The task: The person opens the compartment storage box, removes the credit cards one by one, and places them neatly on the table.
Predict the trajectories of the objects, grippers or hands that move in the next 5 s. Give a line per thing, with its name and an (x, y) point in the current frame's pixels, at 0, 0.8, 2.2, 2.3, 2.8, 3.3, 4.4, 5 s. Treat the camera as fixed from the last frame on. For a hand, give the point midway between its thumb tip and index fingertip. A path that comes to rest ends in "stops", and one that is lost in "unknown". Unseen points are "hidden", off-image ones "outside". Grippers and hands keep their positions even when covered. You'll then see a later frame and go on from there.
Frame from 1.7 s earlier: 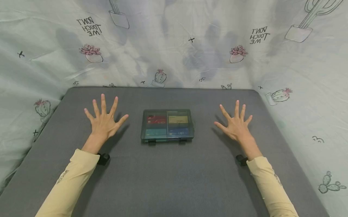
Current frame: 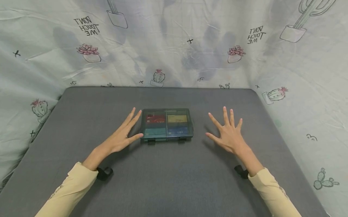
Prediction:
left hand: (139, 123) (139, 132) stops
right hand: (207, 124) (196, 137) (180, 141) (179, 140) (177, 142) (177, 143) (177, 143) (157, 151)

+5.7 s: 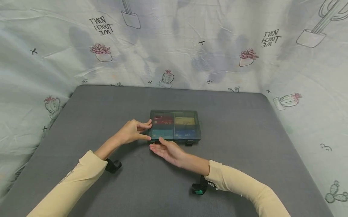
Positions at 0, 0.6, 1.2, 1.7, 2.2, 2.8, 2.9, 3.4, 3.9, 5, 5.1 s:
translucent dark green compartment box with hinged lid: (175, 127) (174, 126) (174, 126) (174, 126) (174, 126) (175, 126) (175, 125) (175, 126) (174, 125) (176, 115) (175, 115)
right hand: (156, 140) (155, 140) (153, 147) (163, 145) (190, 139) (197, 134) (197, 133) (197, 131) (200, 113) (195, 92) (194, 95)

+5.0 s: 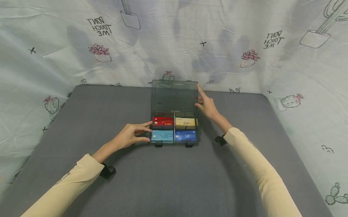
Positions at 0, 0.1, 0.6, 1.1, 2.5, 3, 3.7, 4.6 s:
right hand: (195, 94) (194, 97) (192, 105) (192, 106) (205, 116) (208, 123) (201, 142) (192, 137)

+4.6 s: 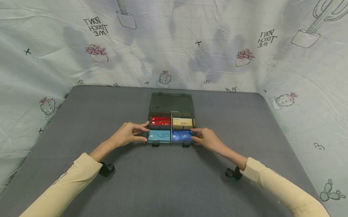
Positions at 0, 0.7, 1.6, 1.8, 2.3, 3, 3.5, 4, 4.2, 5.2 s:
dark blue VIP card: (182, 136) (182, 136) (182, 136) (181, 136) (182, 136) (183, 135) (185, 134) (187, 133) (188, 133) (206, 130)
right hand: (190, 135) (189, 136) (189, 135) (190, 135) (190, 137) (191, 135) (192, 128) (189, 134) (191, 134) (210, 131)

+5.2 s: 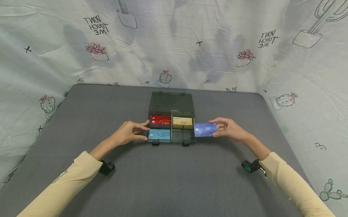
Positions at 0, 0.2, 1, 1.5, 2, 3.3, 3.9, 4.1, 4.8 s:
dark blue VIP card: (206, 130) (211, 129) (217, 124) (215, 116) (216, 110) (213, 103) (210, 102) stops
right hand: (210, 130) (215, 130) (222, 126) (219, 117) (220, 110) (218, 102) (214, 102) stops

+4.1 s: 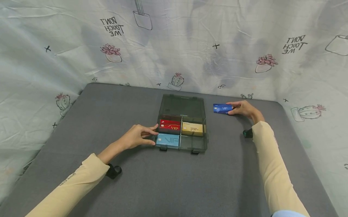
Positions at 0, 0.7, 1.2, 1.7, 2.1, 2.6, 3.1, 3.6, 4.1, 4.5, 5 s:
right hand: (227, 108) (226, 109) (228, 110) (228, 110) (231, 107) (227, 111) (220, 120) (214, 130) (210, 135) (206, 130) (200, 130)

